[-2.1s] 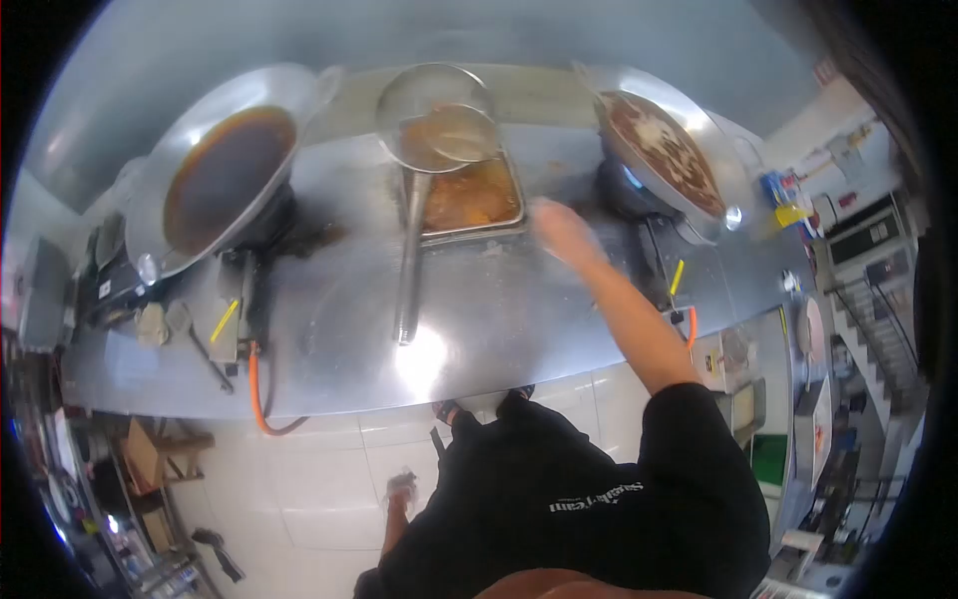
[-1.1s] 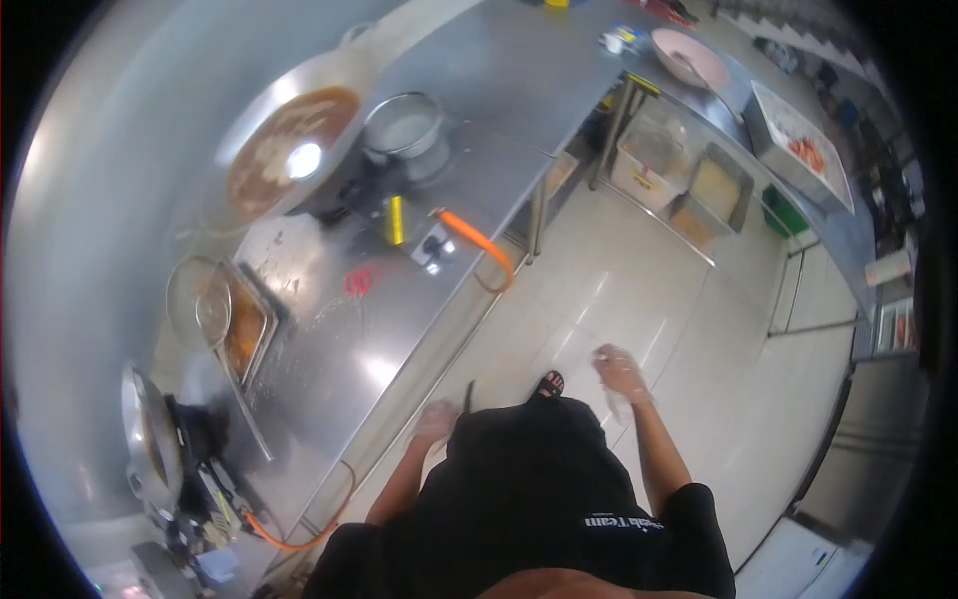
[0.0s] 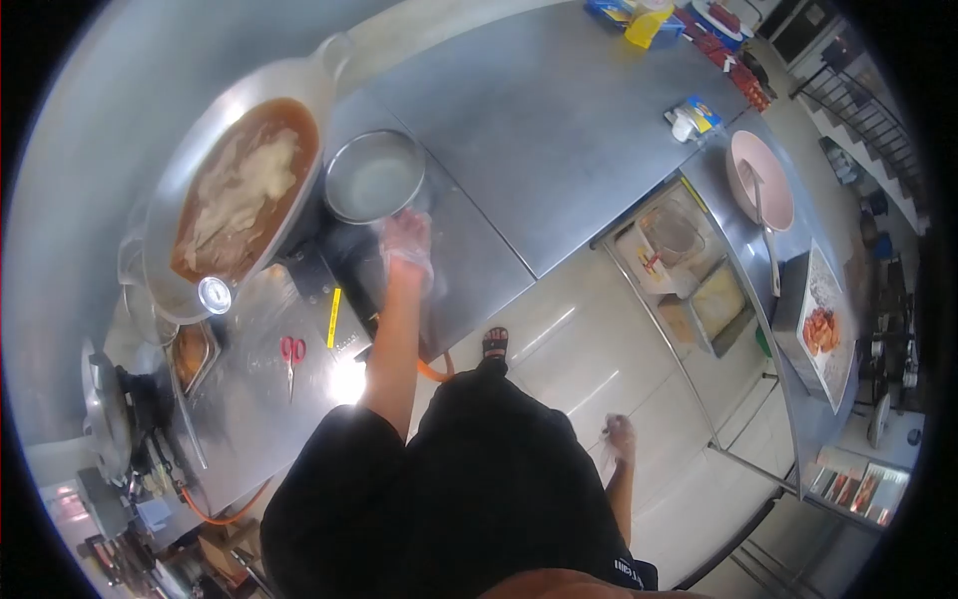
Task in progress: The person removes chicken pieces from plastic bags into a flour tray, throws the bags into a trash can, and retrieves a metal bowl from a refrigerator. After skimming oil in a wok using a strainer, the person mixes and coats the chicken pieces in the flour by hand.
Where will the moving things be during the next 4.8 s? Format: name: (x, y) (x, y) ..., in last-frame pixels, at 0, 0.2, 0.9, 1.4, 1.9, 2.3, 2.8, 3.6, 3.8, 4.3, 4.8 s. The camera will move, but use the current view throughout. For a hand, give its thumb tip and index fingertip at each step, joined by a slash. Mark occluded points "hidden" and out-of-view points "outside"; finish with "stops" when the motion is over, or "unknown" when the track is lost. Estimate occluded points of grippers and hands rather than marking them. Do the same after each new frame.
round metal bowl: (374, 177) (387, 190) (476, 237) (468, 230) (457, 211) (428, 190) (384, 161) (361, 167) (359, 170) (357, 163) (347, 168)
left hand: (383, 214)/(397, 209) (397, 231)/(413, 225) (499, 291)/(510, 294) (477, 279)/(471, 275) (416, 245)/(439, 237) (390, 247)/(414, 240) (377, 215)/(410, 191) (354, 224)/(389, 193) (355, 228)/(390, 196) (358, 222)/(395, 189) (350, 226)/(386, 189)
right hand: (611, 419)/(609, 419) (604, 388)/(601, 390) (633, 388)/(631, 388) (622, 364)/(624, 363) (528, 216)/(523, 220) (474, 188)/(472, 183) (388, 187)/(386, 166) (350, 214)/(343, 199) (352, 218)/(342, 198) (347, 213)/(346, 206) (343, 221)/(332, 205)

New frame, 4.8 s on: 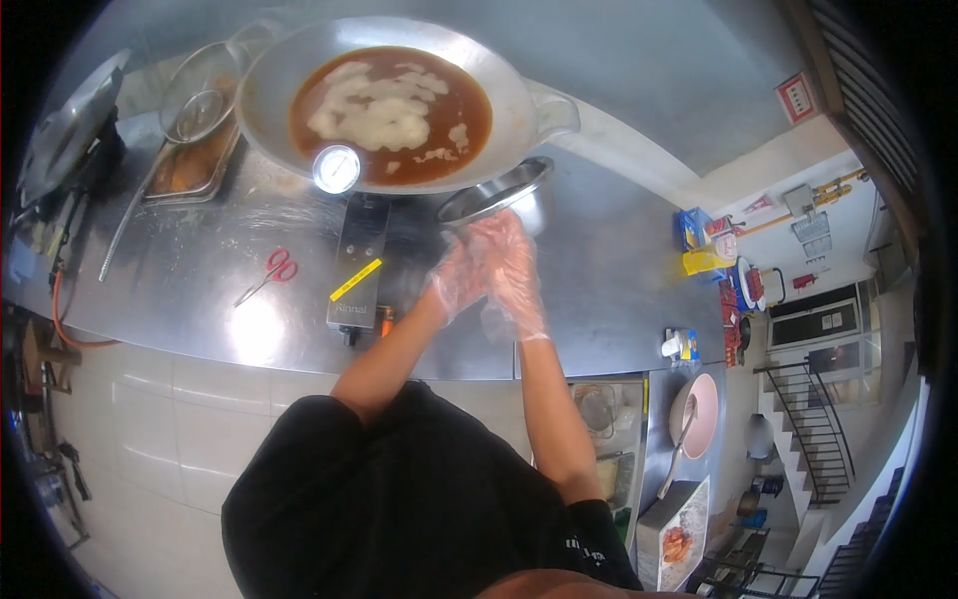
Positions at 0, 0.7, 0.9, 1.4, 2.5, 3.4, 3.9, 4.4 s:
round metal bowl: (497, 195) (498, 196) (498, 196) (499, 194) (496, 194) (616, 343) (646, 428) (643, 507)
left hand: (453, 232)/(492, 232) (450, 231)/(493, 231) (453, 230)/(494, 230) (450, 227)/(497, 231) (463, 227)/(494, 234) (538, 363)/(542, 340) (587, 412)/(594, 403) (620, 471)/(619, 465)
right hand: (484, 234)/(485, 215) (481, 241)/(481, 215) (482, 244)/(480, 217) (485, 245)/(483, 211) (484, 245)/(490, 216) (617, 415)/(634, 396) (632, 494)/(640, 480) (628, 550)/(631, 538)

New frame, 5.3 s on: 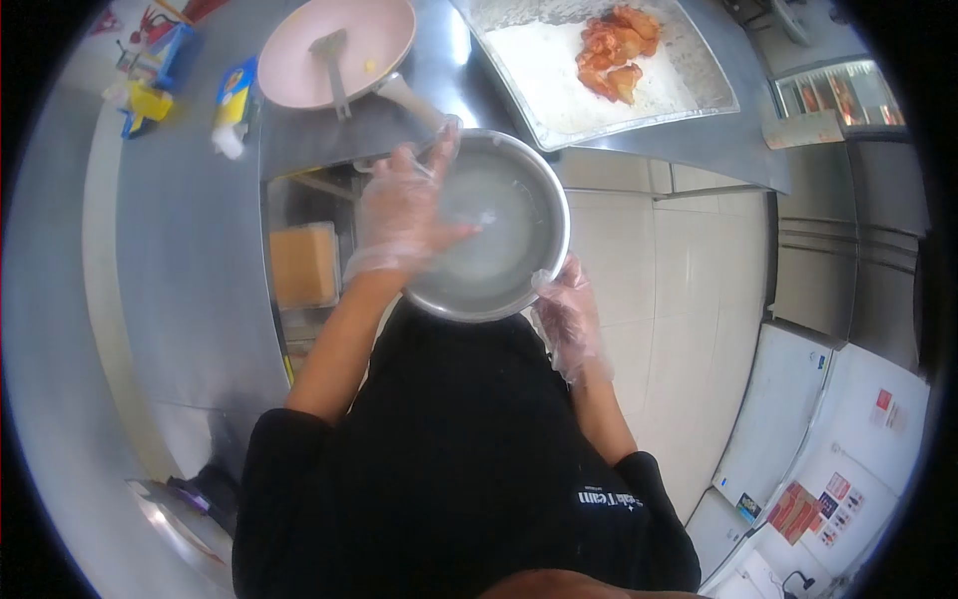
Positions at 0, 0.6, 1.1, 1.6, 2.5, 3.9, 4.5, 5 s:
round metal bowl: (482, 225) (506, 119) (705, 96) (780, 142) (773, 114) (768, 113) (740, 123) (721, 118)
metal flour tray: (596, 63) (596, 63) (596, 63) (596, 63) (596, 63) (626, 71) (626, 66) (618, 67)
left hand: (471, 220)/(454, 123) (490, 120)/(495, 24) (676, 89)/(698, 28) (776, 119)/(760, 97) (751, 47)/(740, 43) (703, 119)/(705, 117) (698, 133)/(706, 127) (695, 144)/(699, 129)
right hand: (536, 281)/(538, 253) (559, 191)/(564, 170) (722, 158)/(723, 146) (801, 165)/(790, 165) (779, 92)/(768, 93) (781, 101)/(777, 111) (766, 128)/(765, 126) (752, 132)/(750, 132)

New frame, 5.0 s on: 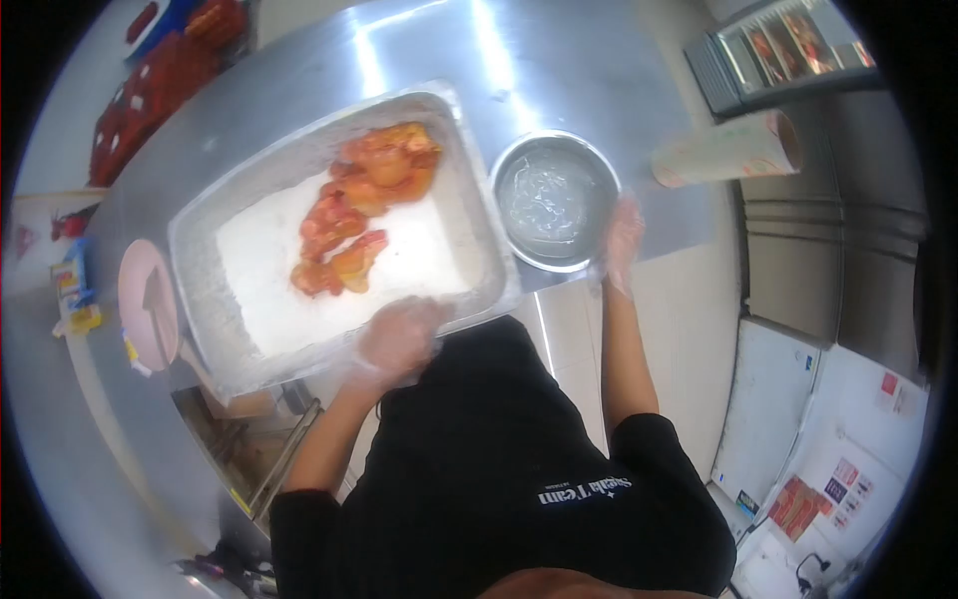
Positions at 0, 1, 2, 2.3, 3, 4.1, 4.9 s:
metal flour tray: (344, 240) (252, 281) stops
pile of raw chicken pieces: (359, 207) (359, 207) (339, 200) (322, 218) (296, 256) (287, 253) (300, 294)
left hand: (431, 346)/(449, 307) (221, 328)/(214, 304) (313, 226)/(298, 216) (325, 228)/(313, 199) (251, 207)/(254, 204) (265, 278)/(269, 233) (240, 257)/(249, 252)
right hand: (618, 204)/(622, 195) (290, 306)/(269, 295) (356, 198)/(372, 130) (326, 235)/(352, 172) (266, 204)/(296, 198) (317, 248)/(320, 212) (292, 273)/(285, 251)

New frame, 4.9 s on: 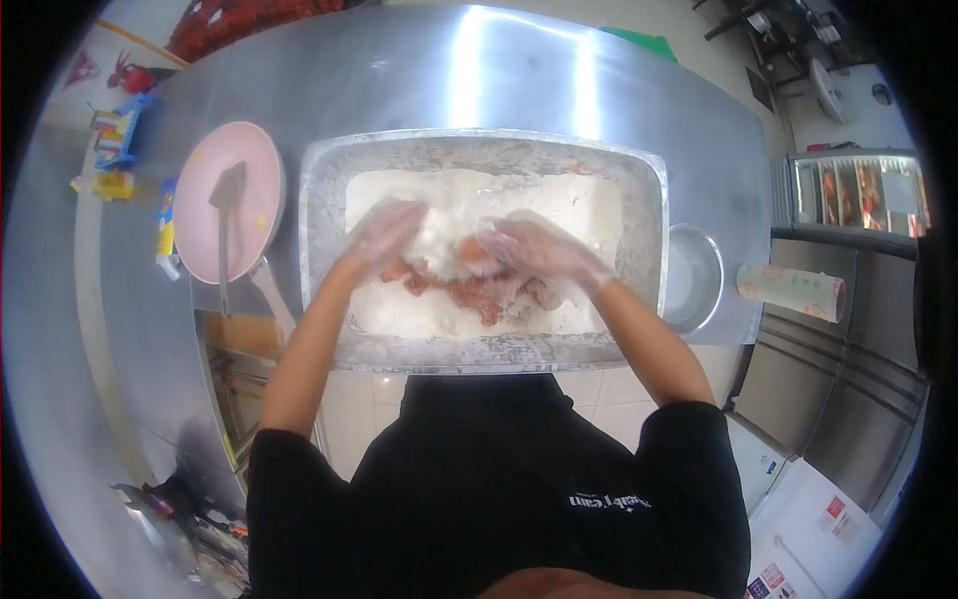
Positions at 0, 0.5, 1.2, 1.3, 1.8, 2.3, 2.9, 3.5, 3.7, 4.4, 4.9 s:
pile of raw chicken pieces: (476, 276) (484, 265) (487, 273) (485, 267) (479, 248) (475, 244) (480, 275) (472, 226) (474, 232) (466, 239) (470, 228)
left hand: (427, 208)/(412, 203) (483, 236)/(468, 233) (467, 273)/(428, 222) (485, 278)/(444, 232) (450, 267)/(426, 219) (442, 180)/(420, 180) (431, 294)/(417, 236) (448, 239)/(448, 195) (433, 239)/(440, 201) (444, 177)/(441, 164) (454, 242)/(443, 209)
right hand: (489, 254)/(474, 226) (497, 231)/(484, 201) (530, 290)/(552, 246) (505, 282)/(537, 242) (518, 269)/(529, 237) (526, 173)/(522, 181) (539, 291)/(523, 246) (523, 234)/(513, 196) (529, 239)/(539, 190) (467, 165)/(463, 161) (491, 287)/(498, 226)

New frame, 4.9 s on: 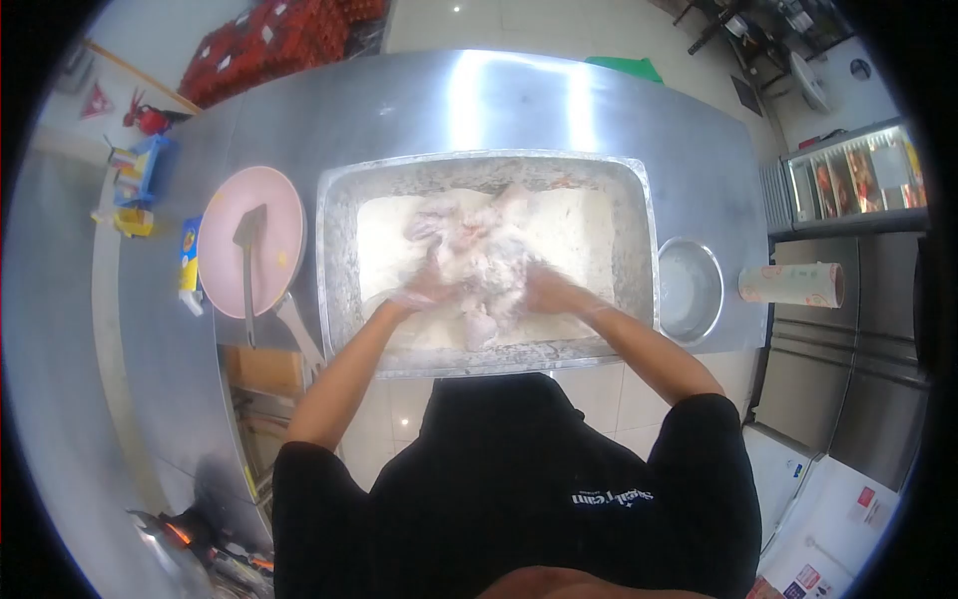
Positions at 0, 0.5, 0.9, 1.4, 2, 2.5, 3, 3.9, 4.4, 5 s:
left hand: (466, 273)/(454, 243) (451, 273)/(426, 220) (433, 231)/(416, 212) (475, 225)/(457, 208) (449, 244)/(438, 210) (437, 236)/(445, 214) (465, 280)/(450, 262) (425, 275)/(424, 232) (419, 260)/(423, 224) (439, 209)/(427, 207)
right hand: (502, 312)/(505, 256) (508, 268)/(510, 246) (548, 214)/(553, 194) (497, 217)/(491, 204) (521, 243)/(543, 218) (531, 247)/(532, 211) (512, 319)/(509, 281) (554, 249)/(556, 262) (531, 251)/(541, 232) (518, 186)/(525, 186)

